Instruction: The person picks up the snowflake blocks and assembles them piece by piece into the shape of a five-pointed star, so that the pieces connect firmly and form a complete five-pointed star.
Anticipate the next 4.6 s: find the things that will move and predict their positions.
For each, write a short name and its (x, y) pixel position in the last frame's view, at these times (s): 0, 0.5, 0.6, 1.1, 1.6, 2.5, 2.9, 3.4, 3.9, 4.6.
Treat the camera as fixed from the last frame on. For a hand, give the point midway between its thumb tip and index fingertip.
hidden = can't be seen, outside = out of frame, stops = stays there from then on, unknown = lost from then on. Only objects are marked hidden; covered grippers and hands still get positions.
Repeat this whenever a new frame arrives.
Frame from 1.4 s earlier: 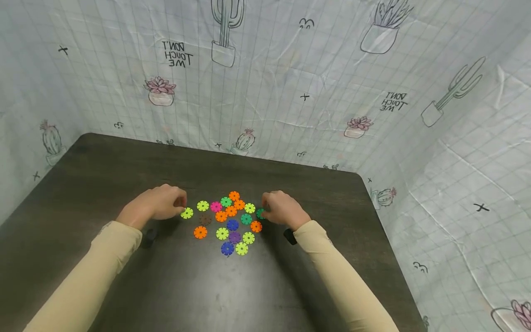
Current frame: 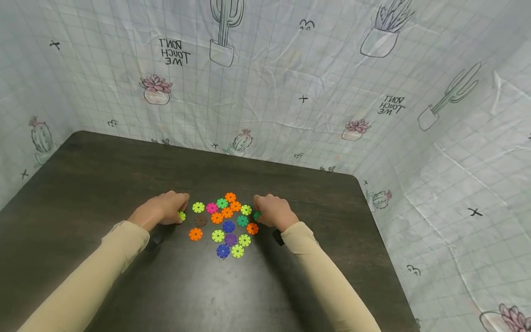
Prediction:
lime snowflake block: (182, 217) (219, 192) (223, 192) (232, 196) (227, 205) (222, 206) (219, 197) (211, 193) (209, 192) (214, 192)
dark green snowflake block: (256, 216) (252, 187) (250, 186) (241, 192) (237, 201) (232, 201) (225, 196) (220, 187) (215, 184) (220, 182)
orange snowflake block: (252, 229) (252, 229) (252, 229) (252, 229) (252, 229) (252, 229) (252, 229) (252, 224) (255, 225) (233, 192)
left hand: (194, 215) (232, 192) (236, 192) (240, 197) (235, 203) (231, 204) (229, 197) (221, 193) (219, 192) (224, 191)
right hand: (267, 214) (263, 188) (261, 189) (252, 195) (246, 201) (241, 202) (246, 195) (257, 227) (262, 227) (244, 195)

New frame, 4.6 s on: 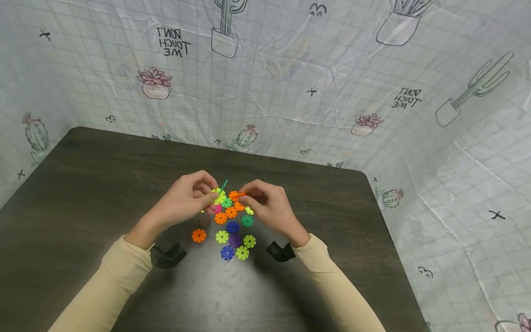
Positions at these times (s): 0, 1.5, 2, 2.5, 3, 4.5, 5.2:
lime snowflake block: (218, 196) (220, 206) (223, 214) (237, 213) (284, 206) (298, 206) (298, 206)
dark green snowflake block: (224, 185) (226, 196) (228, 202) (243, 204) (291, 199) (308, 205) (308, 205)
orange snowflake block: (238, 196) (233, 204) (234, 212) (247, 208) (293, 204) (305, 211) (305, 211)
lime snowflake block: (222, 237) (222, 237) (222, 237) (222, 237) (222, 237) (219, 219) (229, 217)
lime snowflake block: (250, 242) (250, 242) (250, 242) (250, 242) (250, 242) (249, 241) (242, 207)
left hand: (228, 193) (230, 200) (232, 208) (242, 212) (234, 232) (235, 224) (240, 215)
right hand: (249, 197) (243, 204) (241, 213) (255, 213) (300, 206) (260, 240) (252, 208)

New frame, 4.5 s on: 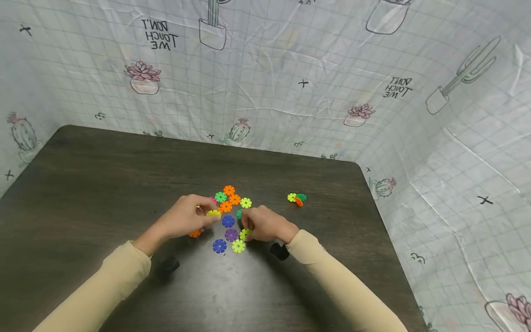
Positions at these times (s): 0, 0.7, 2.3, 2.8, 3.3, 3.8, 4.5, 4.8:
lime snowflake block: (213, 214) (222, 211) (219, 225) (214, 212) (211, 207) stops
lime snowflake block: (244, 234) (234, 201) (230, 220) (224, 204) (219, 198) stops
purple snowflake block: (231, 234) (231, 234) (231, 234) (231, 234) (231, 234) (232, 236) (226, 203) (226, 205)
left hand: (229, 218) (233, 209) (228, 218) (226, 209) (222, 205) stops
right hand: (255, 233) (245, 201) (242, 215) (239, 209) (240, 234) (242, 234) (236, 203) (234, 206)

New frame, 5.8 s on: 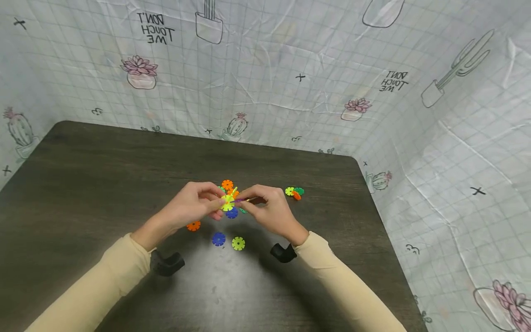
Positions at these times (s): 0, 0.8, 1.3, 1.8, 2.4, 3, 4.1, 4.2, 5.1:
lime snowflake block: (227, 203) (279, 202) stops
lime snowflake block: (234, 193) (287, 196) (288, 199) stops
purple snowflake block: (237, 202) (289, 200) (289, 205) (289, 211) stops
orange snowflake block: (193, 225) (193, 225) (193, 225) (197, 224) (195, 212) (213, 208) (222, 212) (222, 208) (214, 196)
blue snowflake block: (218, 239) (218, 239) (218, 239) (218, 239) (219, 236) (231, 196) (232, 204) (231, 203) (222, 188)
left hand: (234, 200) (208, 206) (203, 213) (206, 224) (209, 216) (226, 207) (232, 207) (232, 205) (225, 196)
right hand: (246, 201) (295, 200) (294, 198) (244, 228) (228, 238) (242, 198) (242, 206) (240, 201) (248, 242)

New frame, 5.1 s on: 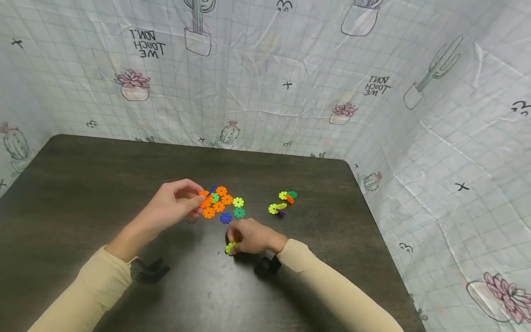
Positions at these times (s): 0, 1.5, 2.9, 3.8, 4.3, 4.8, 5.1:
orange snowflake block: (205, 199) (214, 217) (272, 221) stops
blue snowflake block: (213, 191) (219, 207) (279, 215) stops
lime snowflake block: (231, 248) (223, 214) (279, 223) stops
brown snowflake block: (192, 216) (192, 216) (192, 216) (195, 215) (195, 211) (206, 210) (210, 214)
blue snowflake block: (226, 218) (226, 218) (226, 218) (226, 215) (228, 221) (228, 202) (221, 209)
left hand: (216, 198) (223, 217) (199, 210) (204, 220) (208, 214) (219, 205) (223, 207)
right hand: (241, 244) (236, 213) (288, 226) (236, 217) (237, 223) (239, 205) (234, 210)

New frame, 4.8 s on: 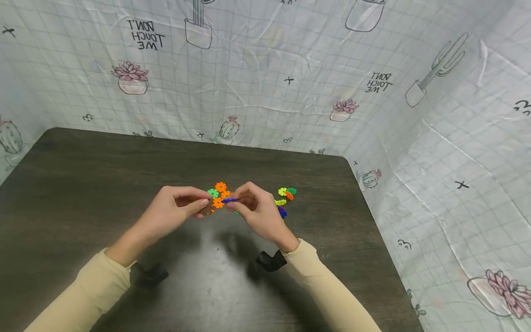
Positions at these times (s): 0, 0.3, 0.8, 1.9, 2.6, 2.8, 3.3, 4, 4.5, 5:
brown snowflake block: (207, 207) (211, 211) (207, 219) (200, 210) (197, 208) (198, 208) (200, 207) (202, 212) (205, 214) (209, 216)
blue snowflake block: (230, 200) (223, 208) (217, 217) (206, 204) (203, 201) (202, 201) (204, 199) (206, 205) (212, 204) (217, 208)
green snowflake block: hidden hidden hidden (238, 209) (220, 204) (215, 205) (215, 205) (213, 211) (214, 213) (220, 215)
left hand: (221, 202) (225, 205) (222, 212) (212, 203) (209, 201) (211, 200) (212, 200) (213, 205) (216, 208) (221, 210)
right hand: (240, 203) (236, 208) (229, 217) (248, 209) (235, 206) (232, 206) (230, 207) (229, 214) stops

